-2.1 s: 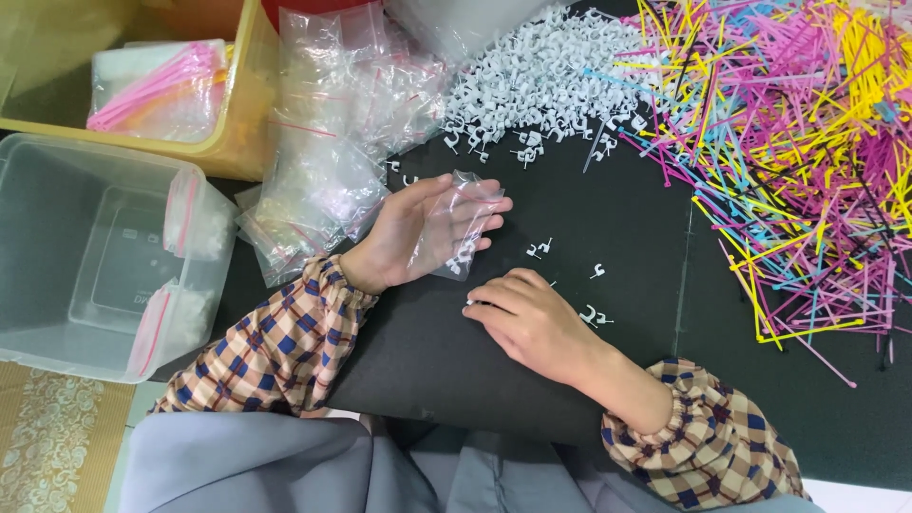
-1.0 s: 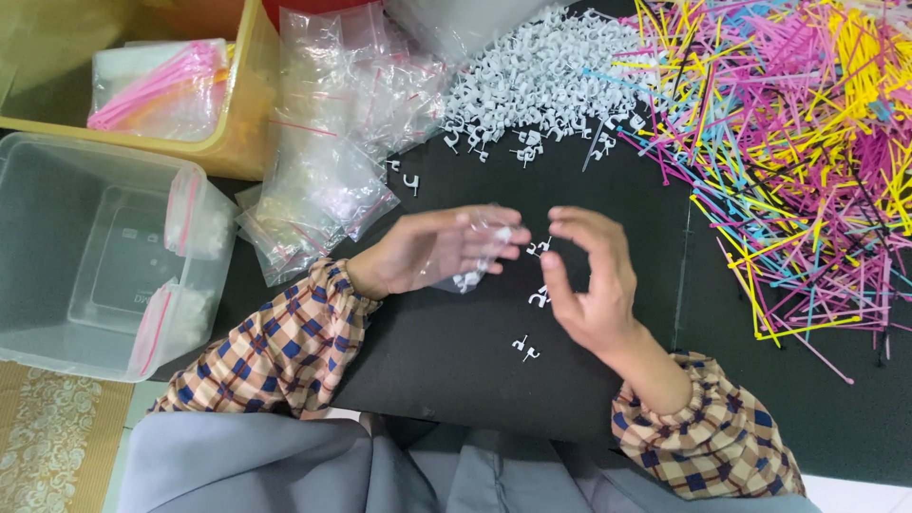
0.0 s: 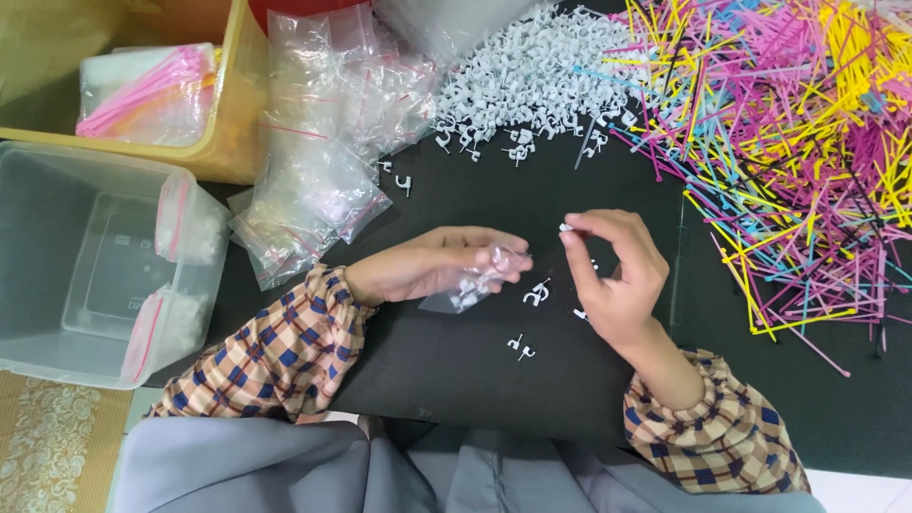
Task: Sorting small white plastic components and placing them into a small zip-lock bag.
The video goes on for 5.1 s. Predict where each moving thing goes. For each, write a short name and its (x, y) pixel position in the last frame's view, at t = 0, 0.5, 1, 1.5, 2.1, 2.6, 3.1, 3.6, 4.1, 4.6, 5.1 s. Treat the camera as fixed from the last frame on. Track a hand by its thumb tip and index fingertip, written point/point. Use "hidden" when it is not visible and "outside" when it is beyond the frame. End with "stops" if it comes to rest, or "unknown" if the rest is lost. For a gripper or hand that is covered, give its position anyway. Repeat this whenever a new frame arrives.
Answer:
small clear zip-lock bag: (476, 279) (468, 262) (462, 247) (466, 253) (467, 254) (484, 291) (480, 271) (456, 224) (454, 225) (460, 229) (465, 240)
white plastic cable clip: (542, 291) (542, 291) (531, 290) (540, 261) hidden hidden hidden hidden hidden hidden hidden
white plastic cable clip: (532, 298) (532, 298) (532, 298) (532, 298) (540, 277) (572, 251) hidden hidden hidden hidden hidden
white plastic cable clip: (514, 342) (514, 342) (514, 342) (514, 342) (514, 342) (514, 342) (514, 342) (514, 342) (528, 275) (538, 282) (528, 287)
left hand: (486, 257)/(523, 246) (470, 222)/(516, 223) (454, 195)/(505, 203) (460, 206)/(511, 214) (460, 209)/(512, 215) (497, 282)/(534, 255) (470, 238)/(522, 229) (426, 182)/(483, 171) (430, 181)/(485, 172) (435, 186)/(492, 181) (446, 196)/(502, 195)
right hand: (567, 227)/(569, 217) (531, 261)/(542, 226) (533, 303)/(527, 290) (542, 267)/(537, 253) (534, 278)/(532, 270) (574, 248)/(569, 241) (564, 260)/(569, 235) (516, 362)/(497, 324) (535, 274)/(526, 269) (546, 287)/(525, 278) (543, 267)/(531, 263)

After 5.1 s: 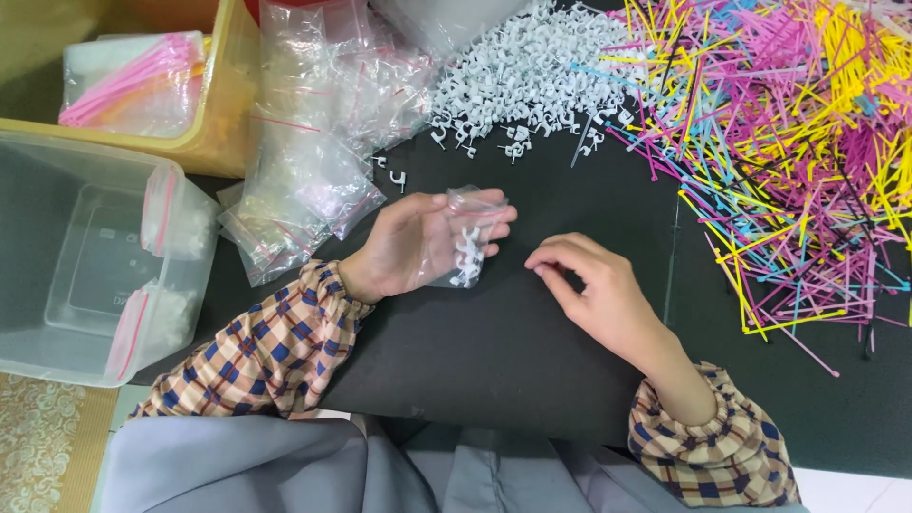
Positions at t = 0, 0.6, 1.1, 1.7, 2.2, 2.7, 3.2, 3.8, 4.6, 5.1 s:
small clear zip-lock bag: (462, 239) (477, 308) (466, 260) (478, 299) (472, 278) (466, 256) (480, 294) (480, 295) (483, 263) (546, 241)
white plastic cable clip: (588, 264) (588, 264) (588, 264) (565, 253) (493, 250) hidden hidden hidden hidden hidden
white plastic cable clip: (576, 312) (576, 312) (576, 312) (576, 312) (576, 312) (568, 309) (560, 295) (549, 266) hidden hidden
left hand: (443, 195)/(499, 194) (503, 292)/(534, 272) (460, 216)/(508, 218) (496, 273)/(529, 268) (482, 240)/(523, 242) (458, 210)/(505, 210) (501, 280)/(528, 255) (502, 279)/(528, 258) (465, 218)/(523, 223) (511, 276)/(528, 241)
right hand: (539, 268)/(528, 263) (522, 293)/(516, 294) (580, 291)/(578, 239) (564, 265)/(559, 240) (572, 294)/(571, 256) (567, 325)/(564, 311) (566, 313)/(558, 286) (556, 265)/(545, 258) (544, 271)/(553, 231) (556, 260)/(551, 259)

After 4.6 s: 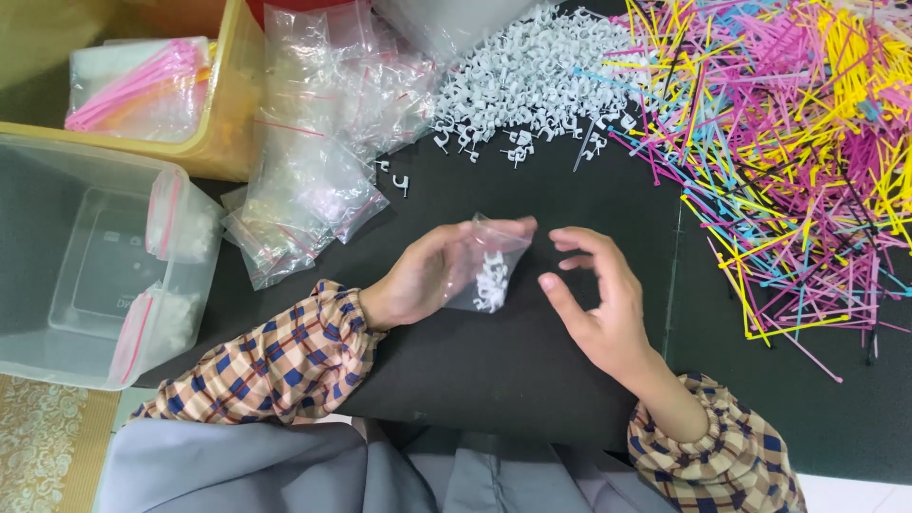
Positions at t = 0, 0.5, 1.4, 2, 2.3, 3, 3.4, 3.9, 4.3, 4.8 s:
small clear zip-lock bag: (486, 265) (549, 244) (537, 247) (532, 256) (525, 260) (518, 273) (523, 256) (543, 235) (544, 239) (533, 234)
left hand: (468, 221)/(526, 225) (513, 278)/(531, 243) (525, 291)/(526, 288) (526, 293)/(515, 284) (524, 284)/(513, 276) (520, 285)/(511, 271) (522, 276)/(510, 268) (516, 278)/(517, 254) (513, 286)/(518, 262) (511, 275)/(514, 255)
right hand: (547, 273)/(556, 234) (559, 262)/(553, 261) (528, 286)/(542, 298) (532, 276)/(531, 278) (532, 278)/(528, 280) (520, 297)/(527, 290) (522, 288)/(530, 292) (540, 273)/(541, 278) (540, 281)/(545, 293) (534, 287)/(532, 268)

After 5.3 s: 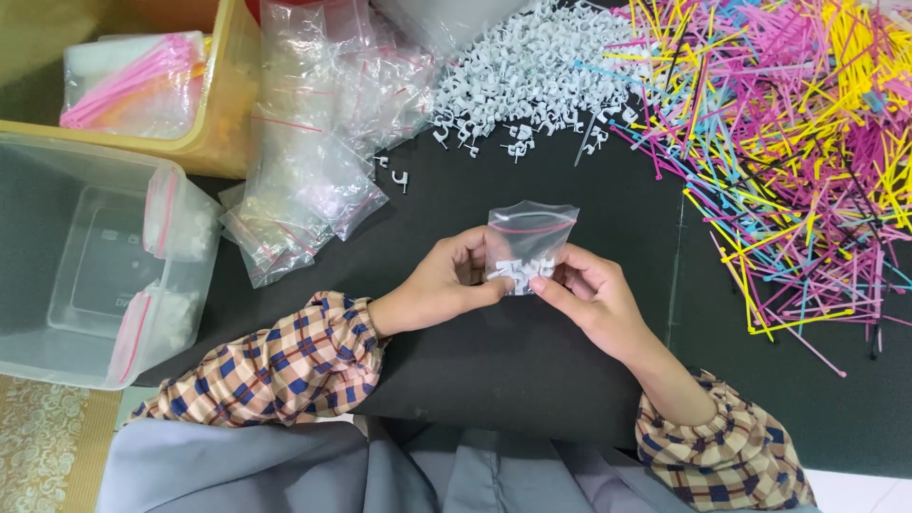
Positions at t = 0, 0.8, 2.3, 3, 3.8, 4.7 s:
small clear zip-lock bag: (526, 248) (535, 243) (544, 256) (522, 290) (513, 302) (513, 292)
left hand: (513, 285)/(512, 267) (517, 288)/(520, 265) (514, 283)/(518, 269) (518, 301)/(515, 300) (516, 277)/(501, 286) (508, 267)/(481, 278)
right hand: (532, 280)/(531, 278) (519, 288)/(532, 283) (528, 280)/(533, 289) (544, 276)/(536, 274) (544, 279)/(544, 308) (551, 273)/(548, 309)

